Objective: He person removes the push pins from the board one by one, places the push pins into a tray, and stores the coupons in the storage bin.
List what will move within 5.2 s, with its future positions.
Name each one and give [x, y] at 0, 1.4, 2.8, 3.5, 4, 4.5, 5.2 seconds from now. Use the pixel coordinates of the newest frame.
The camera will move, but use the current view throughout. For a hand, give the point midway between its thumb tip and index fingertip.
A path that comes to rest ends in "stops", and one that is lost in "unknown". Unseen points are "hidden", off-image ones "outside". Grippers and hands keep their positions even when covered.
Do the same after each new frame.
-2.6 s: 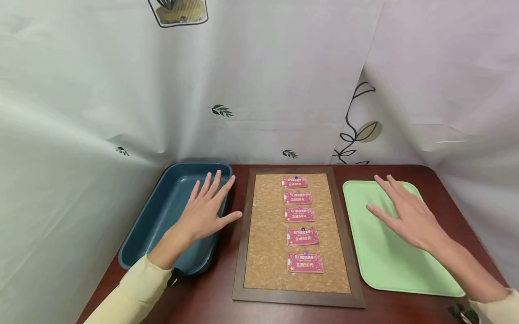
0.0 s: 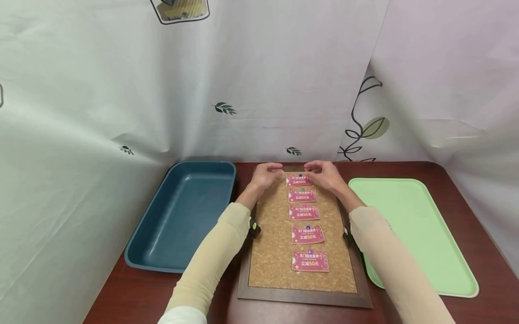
left hand: [279, 170] [287, 176] stops

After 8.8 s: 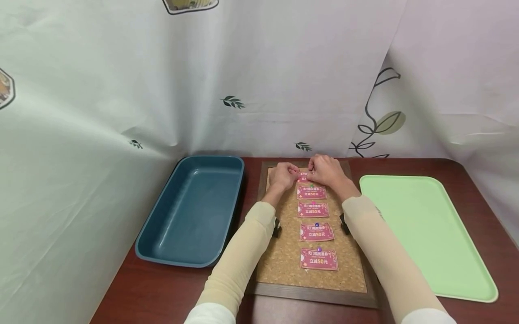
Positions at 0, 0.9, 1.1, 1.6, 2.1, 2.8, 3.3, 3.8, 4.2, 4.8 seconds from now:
pink coupon: [305, 176] [305, 176] [305, 176] [305, 176] [305, 176] [305, 176] [307, 177] [308, 177] [310, 175] [292, 155]
dark blue push pin: [309, 171] [309, 171] [309, 172] [309, 172] [308, 171] [310, 171] [313, 170] [321, 169] [327, 169] [363, 175]
left hand: [297, 173] [297, 173] [297, 173] [297, 173] [297, 173] [297, 173] [297, 174] [297, 174] [298, 172] [279, 148]
right hand: [309, 174] [309, 173] [310, 173] [310, 174] [309, 174] [310, 172] [314, 169] [322, 169] [327, 168] [363, 175]

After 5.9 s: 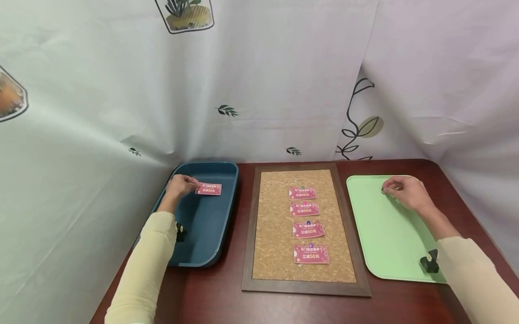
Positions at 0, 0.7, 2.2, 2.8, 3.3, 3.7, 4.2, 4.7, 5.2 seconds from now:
left hand: [191, 186] [190, 189] [189, 186] [188, 179] [193, 165] [213, 156] [249, 153] [272, 168] [279, 181]
right hand: [383, 191] [386, 191] [388, 189] [393, 181] [382, 166] [356, 165] [326, 173] [309, 181] [302, 184]

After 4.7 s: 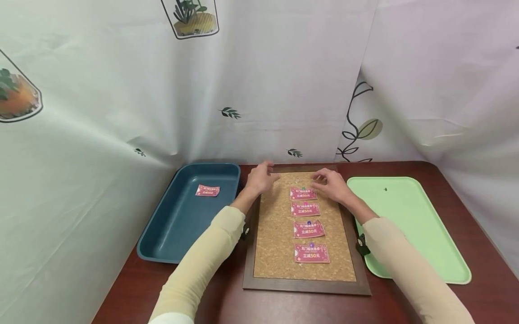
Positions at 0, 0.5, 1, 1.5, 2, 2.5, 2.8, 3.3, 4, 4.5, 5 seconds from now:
left hand: [273, 169] [280, 182] [288, 188] stops
right hand: [310, 182] [303, 185] [303, 187] stops

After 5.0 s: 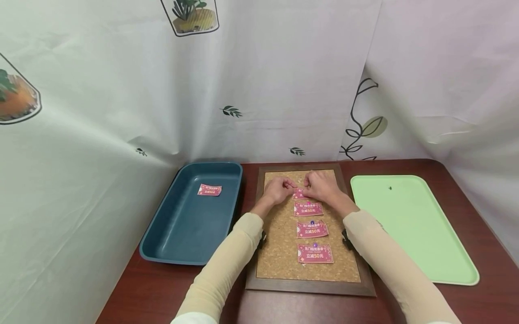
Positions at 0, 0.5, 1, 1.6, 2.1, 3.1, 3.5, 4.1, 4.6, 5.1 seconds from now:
green push pin: [307, 187] [306, 187] [306, 187] [306, 187] [306, 187] [306, 187] [306, 187] [306, 187] [307, 185] [317, 182]
right hand: [305, 190] [304, 189] [305, 188] [305, 188] [305, 189] [306, 189] [306, 189] [306, 187] [306, 187] [316, 182]

